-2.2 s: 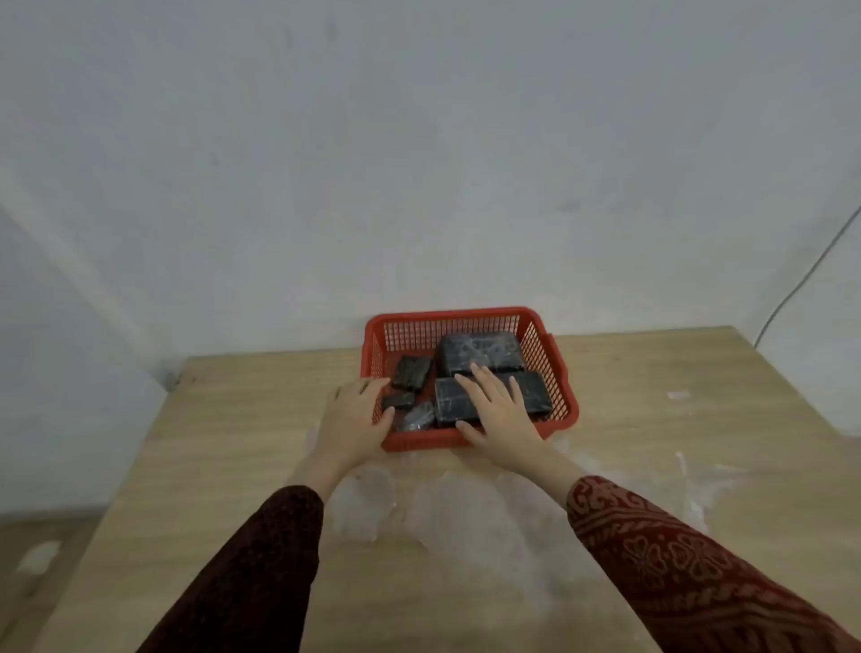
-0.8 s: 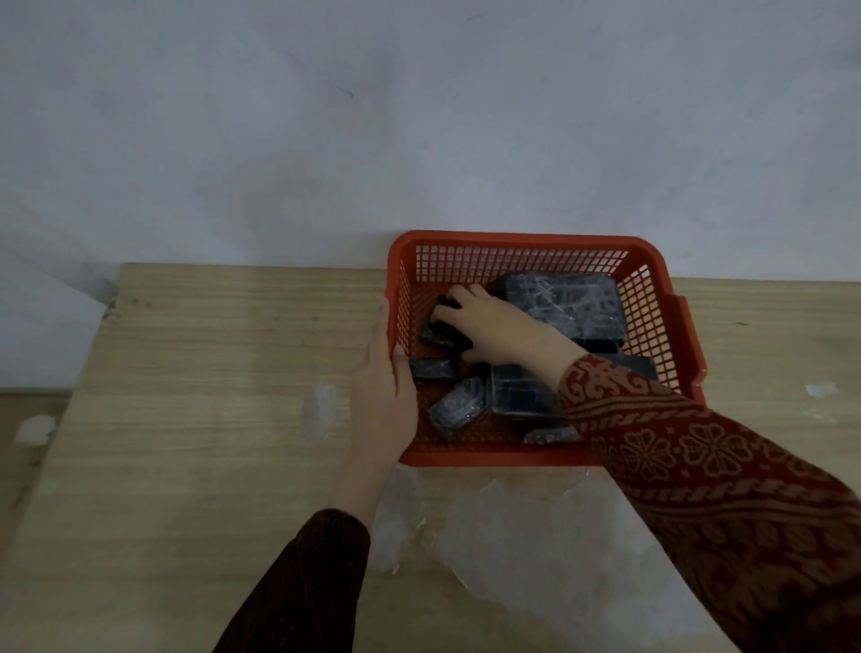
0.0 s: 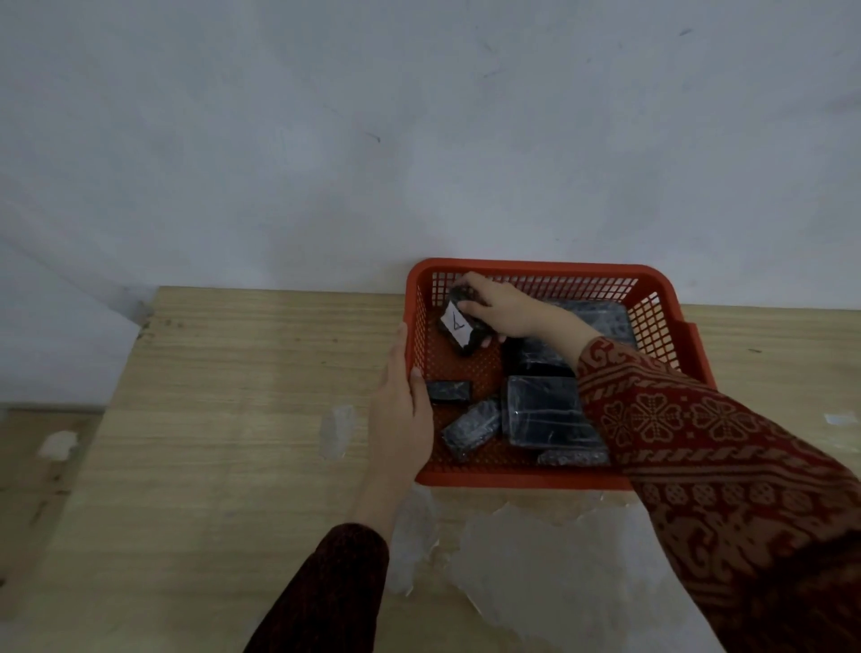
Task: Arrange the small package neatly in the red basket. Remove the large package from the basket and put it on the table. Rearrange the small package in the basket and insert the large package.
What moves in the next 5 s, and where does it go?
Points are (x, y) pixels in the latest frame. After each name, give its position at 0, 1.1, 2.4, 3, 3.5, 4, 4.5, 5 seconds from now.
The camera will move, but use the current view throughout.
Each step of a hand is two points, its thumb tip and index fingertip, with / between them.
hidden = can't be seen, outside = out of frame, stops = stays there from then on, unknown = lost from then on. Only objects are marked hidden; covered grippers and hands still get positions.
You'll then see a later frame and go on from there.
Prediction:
tiny black package: (449, 390) (449, 390) (449, 390) (449, 390) (449, 390) (447, 371) (447, 355) (453, 354)
long flat black package: (558, 411) (558, 411) (758, 495) (775, 590) (755, 508) stops
left hand: (415, 367)/(400, 323) (420, 369)/(402, 321) (516, 541)/(513, 457) (531, 530)/(516, 458) (442, 446)/(423, 403) (428, 393)/(406, 343) stops
right hand: (458, 302)/(452, 289) (462, 339)/(464, 310) (766, 582)/(831, 532) (731, 606)/(762, 552) (474, 419)/(467, 404) (454, 375)/(453, 359) (463, 355)/(464, 342) (497, 454)/(481, 417)

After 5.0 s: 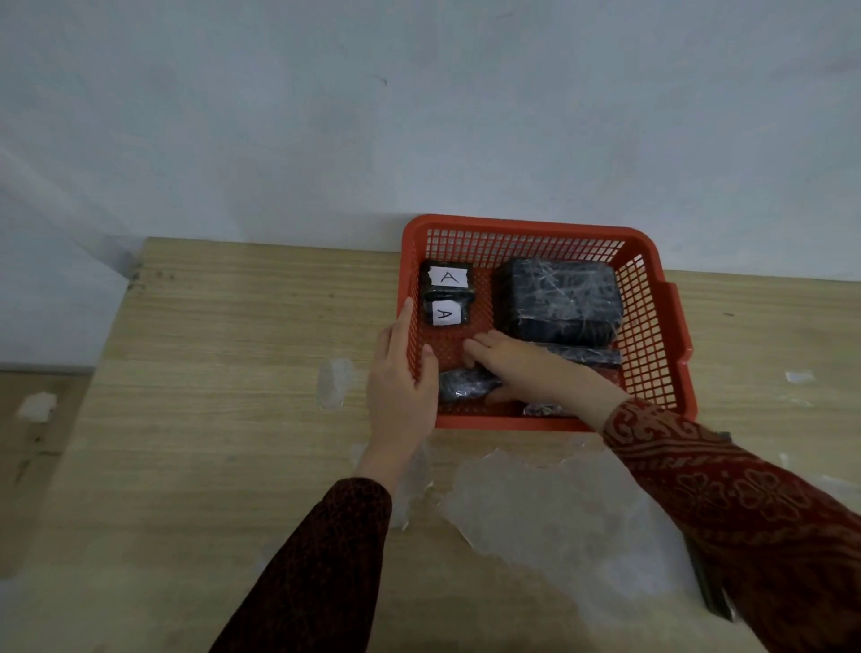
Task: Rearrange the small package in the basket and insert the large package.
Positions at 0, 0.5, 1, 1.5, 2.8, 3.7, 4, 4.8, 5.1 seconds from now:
small rectangular black package: (471, 384) (457, 338) stops
long thin black package: (576, 354) (576, 354) (576, 354) (562, 357) (484, 400) stops
short slim black package: (546, 409) (546, 409) (546, 409) (546, 409) (546, 409) (546, 409) (546, 409) (529, 365) (476, 374)
right hand: (489, 404)/(474, 370) (458, 364)/(456, 333) (473, 354)/(462, 323) (582, 383)/(572, 347) (481, 385)/(495, 387) (530, 392)/(513, 382) (533, 370)/(518, 360) (533, 358)/(538, 357) (478, 366)/(487, 366)

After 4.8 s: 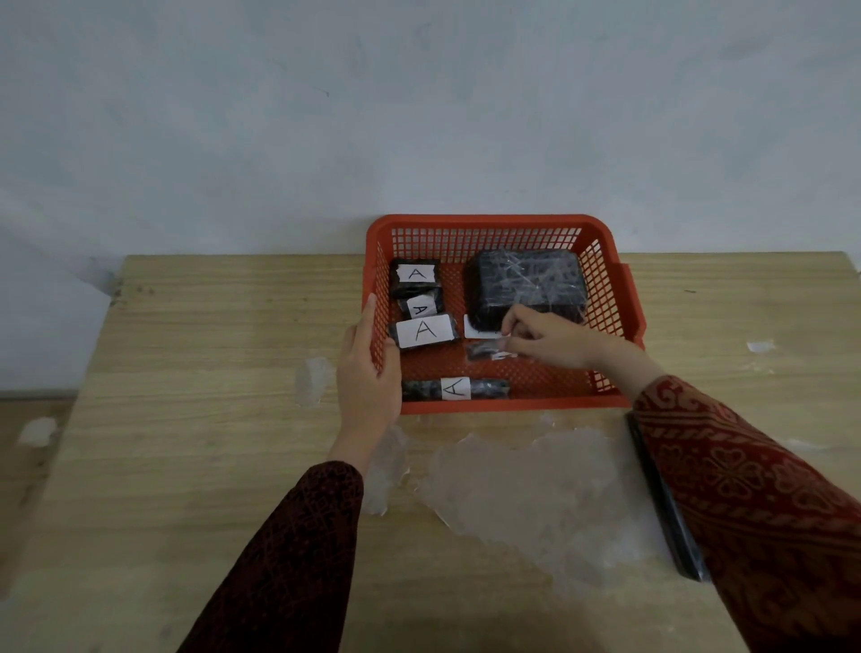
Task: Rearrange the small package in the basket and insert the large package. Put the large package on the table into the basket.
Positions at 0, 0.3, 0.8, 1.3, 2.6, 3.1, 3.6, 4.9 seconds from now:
long flat black package: (673, 505) (673, 505) (673, 505) (673, 505) (673, 505) (673, 505) (803, 527) outside
large thick black package: (527, 287) (527, 287) (527, 287) (527, 287) (538, 286) (543, 273) (584, 289) (584, 289)
short slim black package: (492, 350) (445, 363) (433, 366) (423, 367) stops
left hand: (388, 339)/(371, 293) (390, 338)/(371, 293) (388, 339)/(370, 294) (399, 340)/(392, 304) (495, 295)/(464, 260) (515, 312)/(503, 273) (665, 404)/(687, 375) (608, 327)/(579, 306)
right hand: (495, 343)/(501, 342) (446, 355)/(457, 355) (435, 363)/(456, 358) (478, 340)/(482, 334) (571, 281)/(606, 239) (541, 300)/(554, 267) (690, 501)/(708, 467) (755, 355)/(774, 349)

